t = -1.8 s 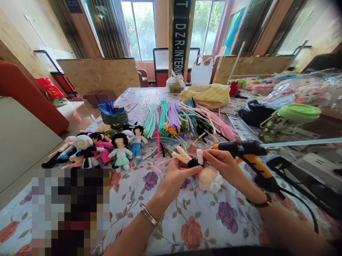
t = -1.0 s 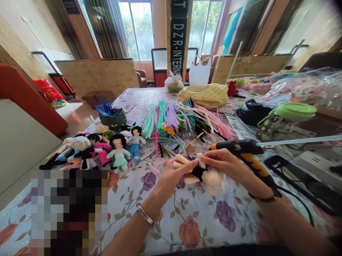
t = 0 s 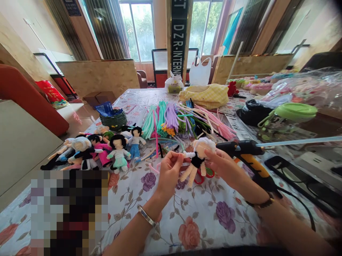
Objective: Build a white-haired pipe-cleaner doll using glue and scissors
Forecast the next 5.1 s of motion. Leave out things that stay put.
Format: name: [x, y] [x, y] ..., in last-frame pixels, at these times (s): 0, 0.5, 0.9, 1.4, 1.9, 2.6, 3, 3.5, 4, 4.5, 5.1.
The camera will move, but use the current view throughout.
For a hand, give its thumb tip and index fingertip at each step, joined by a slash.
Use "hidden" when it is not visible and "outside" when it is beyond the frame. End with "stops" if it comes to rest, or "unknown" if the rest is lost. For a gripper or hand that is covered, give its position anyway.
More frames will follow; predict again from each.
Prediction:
white-haired pipe-cleaner doll: [198, 158] [208, 160] [207, 162] [209, 161] [209, 162] [211, 161] stops
left hand: [187, 154]/[184, 160] [192, 158]/[196, 167] [197, 164]/[195, 172] [202, 166]/[200, 174] [198, 167]/[197, 178] [197, 162]/[197, 174] [197, 163]/[198, 174] [198, 163]/[199, 174] [199, 163]/[200, 174] [200, 163]/[200, 173] [199, 164]/[201, 176]

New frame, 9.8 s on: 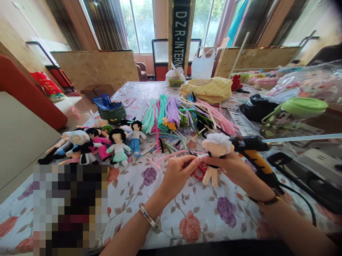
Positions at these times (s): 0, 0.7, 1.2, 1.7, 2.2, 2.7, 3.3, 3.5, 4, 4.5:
white-haired pipe-cleaner doll: [215, 155] [215, 151] [207, 151] [203, 147] [200, 152] [201, 152] [205, 149] stops
left hand: [200, 159]/[203, 168] [200, 162]/[203, 174] [192, 154]/[196, 161] [189, 148]/[193, 152] [200, 159]/[196, 165] [196, 157]/[194, 168] [193, 152]/[195, 159] [196, 153]/[195, 160] [192, 151]/[193, 157] [194, 151]/[195, 154]
right hand: [202, 158]/[204, 153] [199, 160]/[203, 151] [205, 147]/[200, 144] [206, 147]/[202, 135] [203, 151]/[199, 139] [204, 152]/[199, 141] [208, 148]/[205, 136] [208, 148]/[204, 137] [209, 147]/[207, 137] [211, 144]/[209, 136]

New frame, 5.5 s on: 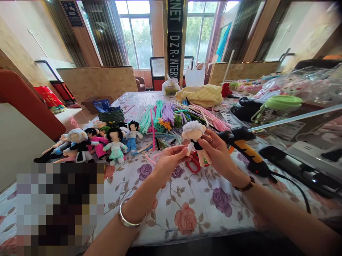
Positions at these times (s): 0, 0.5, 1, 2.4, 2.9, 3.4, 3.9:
left hand: [192, 148]/[192, 147] [194, 153]/[191, 148] [187, 151]/[190, 151] [183, 148]/[187, 154] [185, 148]/[186, 156] [189, 148]/[190, 154] [191, 147]/[190, 142]
right hand: [199, 139]/[198, 130] [199, 140]/[200, 130] [194, 147]/[194, 140] unknown

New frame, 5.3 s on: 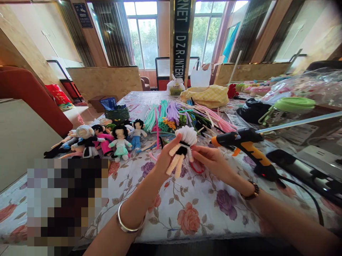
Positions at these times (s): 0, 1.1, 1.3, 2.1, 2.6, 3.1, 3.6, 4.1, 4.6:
white-haired pipe-cleaner doll: [182, 149] [191, 136] [193, 135] [170, 134] [165, 132] [167, 132] [171, 134] [170, 136] [170, 137]
red-handled scissors: [197, 165] [197, 165] [197, 165] [198, 160] [198, 161] [199, 159] [197, 158] stops
left hand: [179, 133]/[188, 142] [188, 141]/[191, 143] [201, 160]/[198, 139] [179, 138]/[171, 136] [174, 136]/[167, 134] [175, 136]/[169, 135] [179, 139]/[172, 137] [180, 139]/[168, 133] [181, 140]/[171, 137]
right hand: [193, 151]/[193, 159] [197, 147]/[195, 147] [198, 146]/[197, 150] [198, 154]/[204, 157] [197, 162]/[202, 160] [193, 159]/[198, 157] [192, 160]/[199, 158] [193, 160]/[199, 158] [195, 161]/[201, 164]

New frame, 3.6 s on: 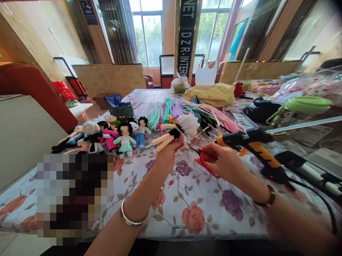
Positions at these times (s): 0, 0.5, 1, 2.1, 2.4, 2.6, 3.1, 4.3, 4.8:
white-haired pipe-cleaner doll: [176, 132] [175, 133] [176, 135] [173, 137] [172, 138] [171, 139] [172, 136] [190, 140] [192, 143]
red-handled scissors: [204, 156] [203, 158] [202, 158] [204, 157] [203, 157] [200, 159] [202, 160] [210, 165] [210, 165]
left hand: [185, 137]/[177, 135] [186, 137]/[174, 130] [187, 138]/[176, 135] [184, 139]/[172, 141] [182, 140]/[171, 141] [179, 139]/[169, 141] [182, 137]/[175, 137] [194, 144]/[188, 138] [204, 150]/[199, 138]
right hand: [197, 158]/[204, 156] [198, 158]/[204, 157] [200, 160]/[207, 163] [201, 165]/[203, 170] [201, 163]/[203, 168] [198, 163]/[202, 169] [197, 161]/[198, 164] [199, 142]/[196, 141] [210, 141]/[204, 140]

